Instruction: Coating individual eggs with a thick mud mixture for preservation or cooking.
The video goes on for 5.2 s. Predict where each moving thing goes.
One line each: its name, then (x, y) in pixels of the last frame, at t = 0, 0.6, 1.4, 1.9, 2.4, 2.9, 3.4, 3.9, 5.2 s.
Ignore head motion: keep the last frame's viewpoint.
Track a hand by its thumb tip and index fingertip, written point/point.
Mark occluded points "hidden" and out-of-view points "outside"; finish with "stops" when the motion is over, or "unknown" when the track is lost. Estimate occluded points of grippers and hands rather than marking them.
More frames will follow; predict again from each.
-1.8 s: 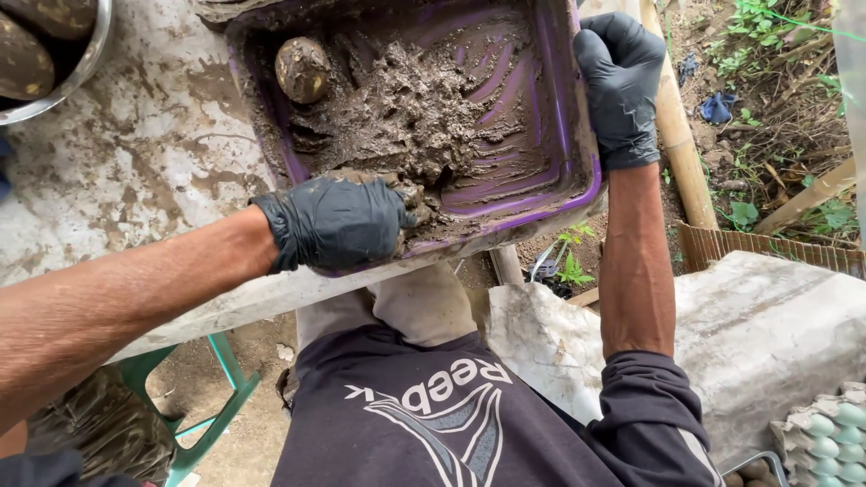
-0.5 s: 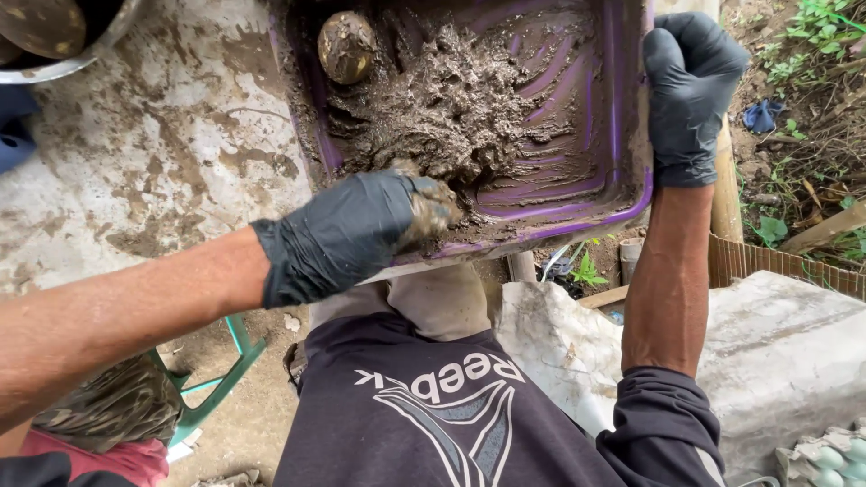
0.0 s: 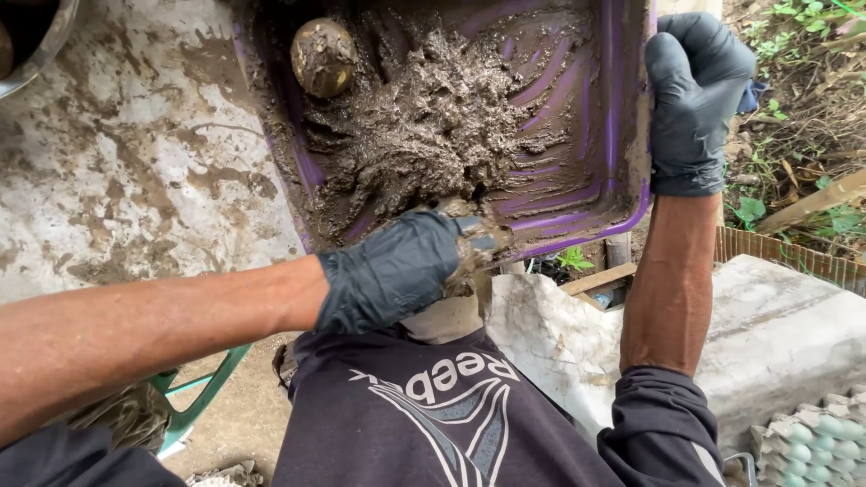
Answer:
left hand: (422, 291)/(461, 274) (328, 181)/(379, 176) (393, 184)/(381, 194) (453, 157)/(443, 186) (490, 159)/(492, 191) (435, 175)/(465, 162) (402, 185)/(408, 194) (434, 130)/(451, 118) (399, 88)/(383, 81)
right hand: (659, 37)/(649, 33) (660, 32)/(653, 28) (658, 34)/(645, 31) (653, 32)/(637, 39) stops

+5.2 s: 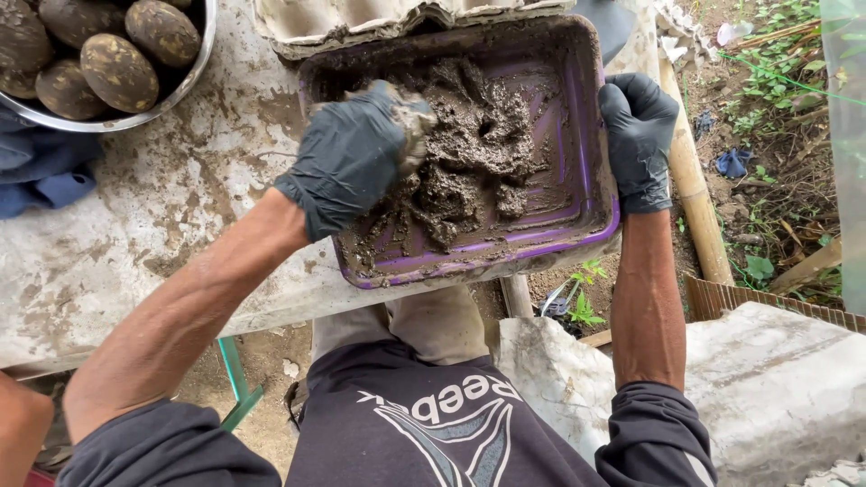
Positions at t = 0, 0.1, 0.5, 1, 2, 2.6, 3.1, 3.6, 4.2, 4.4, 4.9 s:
mud-coated egg: hidden hidden hidden (418, 115) (416, 120) (418, 120) (435, 121) (425, 125) (414, 107) (423, 99) (412, 118)
left hand: (411, 125)/(399, 121) (429, 134)/(427, 136) (435, 136)/(449, 85) (410, 125)/(436, 79) (443, 145)/(458, 114) (445, 148)/(444, 109) (428, 130)/(443, 85) (408, 88)/(421, 125) (416, 102)/(419, 115) (436, 112)/(449, 89) (426, 115)/(431, 95)
right hand: (606, 89)/(598, 99) (608, 88)/(600, 95) (624, 67)/(618, 65) (631, 24)/(622, 12) (630, 26)/(618, 10) (628, 15)/(615, 16) (633, 6)/(613, 17) (633, 6)/(612, 17) (640, 1)/(612, 22) stops

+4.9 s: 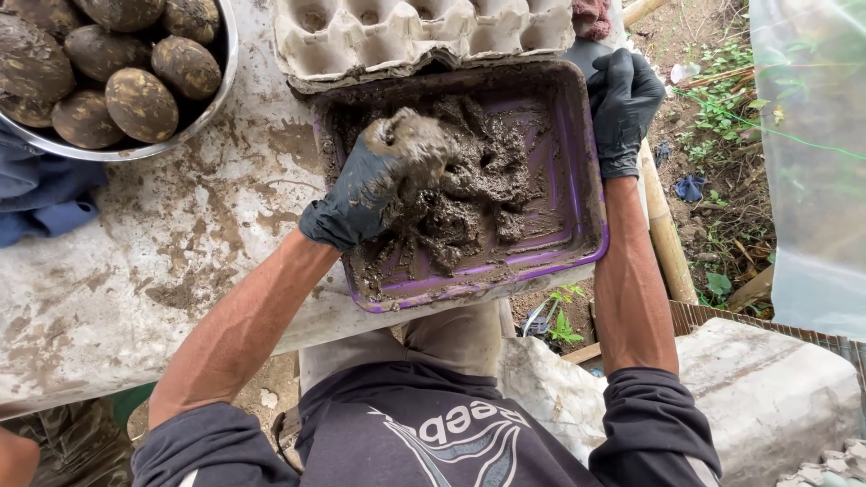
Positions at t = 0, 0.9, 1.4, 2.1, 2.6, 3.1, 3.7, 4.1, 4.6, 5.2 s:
mud-coated egg: (425, 149) (432, 150) (429, 174) (439, 168) (446, 173) (439, 165) (439, 157) (430, 176) (443, 166) (449, 168)
left hand: (437, 146)/(439, 127) (458, 168)/(457, 124) (441, 165)/(443, 135) (456, 154)/(451, 147) (481, 194)/(482, 166) (430, 175)/(434, 120) (479, 180)/(468, 147) (434, 128)/(457, 158) (475, 196)/(471, 149) (441, 155)/(466, 144)
right hand: (623, 50)/(597, 66) (609, 53)/(597, 66) stops

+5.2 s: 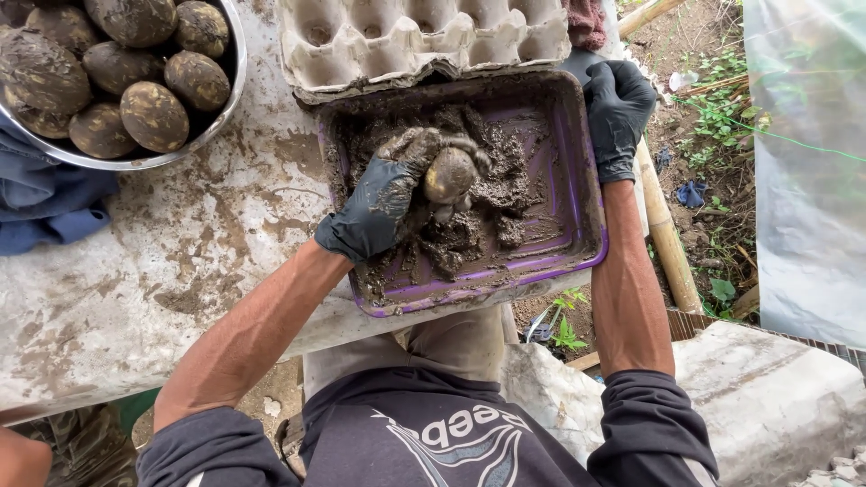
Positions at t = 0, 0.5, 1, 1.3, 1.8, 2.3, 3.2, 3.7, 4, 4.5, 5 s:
mud-coated egg: (449, 176) (444, 167) (429, 177) (432, 167) (431, 189) (448, 181) (436, 165) (439, 152) (441, 160) (441, 157) (437, 144)
left hand: (441, 163)/(465, 152) (476, 199)/(461, 137) (429, 149)/(443, 132) (448, 159)/(461, 130) (447, 155)/(463, 177) (480, 214)/(475, 161) (451, 154)/(438, 154) (435, 140)/(437, 164) (416, 121)/(453, 126) (448, 145)/(446, 144) (428, 122)/(436, 166)

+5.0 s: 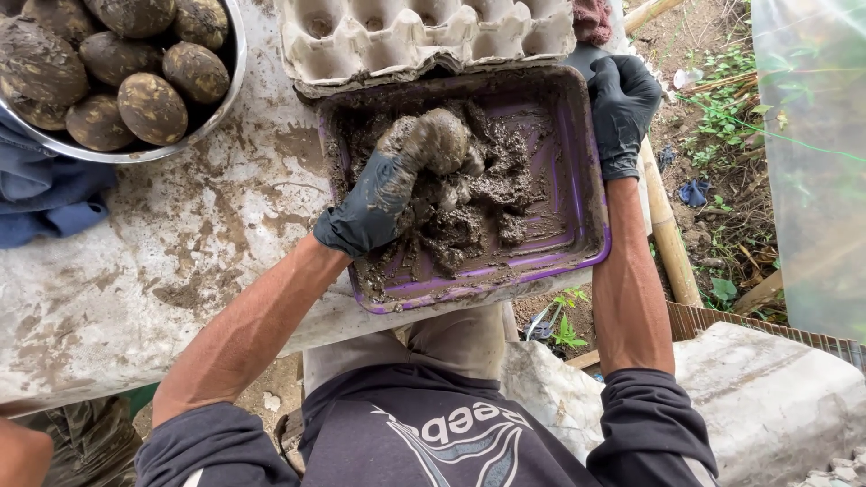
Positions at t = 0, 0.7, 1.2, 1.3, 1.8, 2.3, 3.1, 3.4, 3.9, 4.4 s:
mud-coated egg: (442, 141) (461, 158) (458, 160) (453, 161) (450, 164) (445, 171) (464, 170) (453, 166) (454, 162) (471, 162)
left hand: (433, 118)/(440, 163) (454, 156)/(472, 132) (464, 161)/(463, 133) (473, 183)/(463, 135) (448, 143)/(455, 137) (460, 160)/(461, 155) (464, 180)/(465, 144) (436, 129)/(456, 141) (441, 141)/(456, 117) (470, 196)/(460, 132)

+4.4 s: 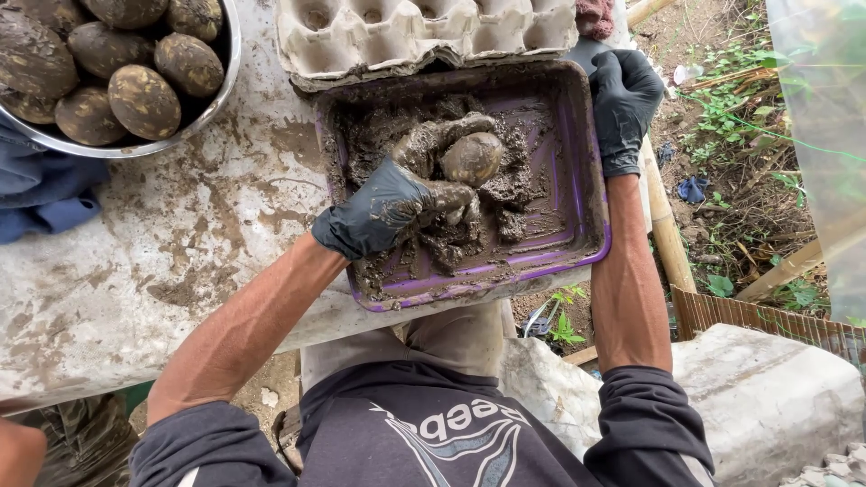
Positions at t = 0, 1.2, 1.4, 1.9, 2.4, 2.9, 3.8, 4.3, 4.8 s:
mud-coated egg: (471, 158) (443, 150) (444, 146) (452, 152) (431, 140) (442, 148) (432, 170) (438, 160) (445, 166)
left hand: (470, 192)/(460, 127) (439, 150)/(456, 132) (437, 132)/(444, 132) (471, 192)/(478, 122) (429, 138)/(418, 95) (459, 156)/(463, 113) (419, 125)/(447, 136) (436, 152)/(418, 155) (429, 153)/(436, 138)

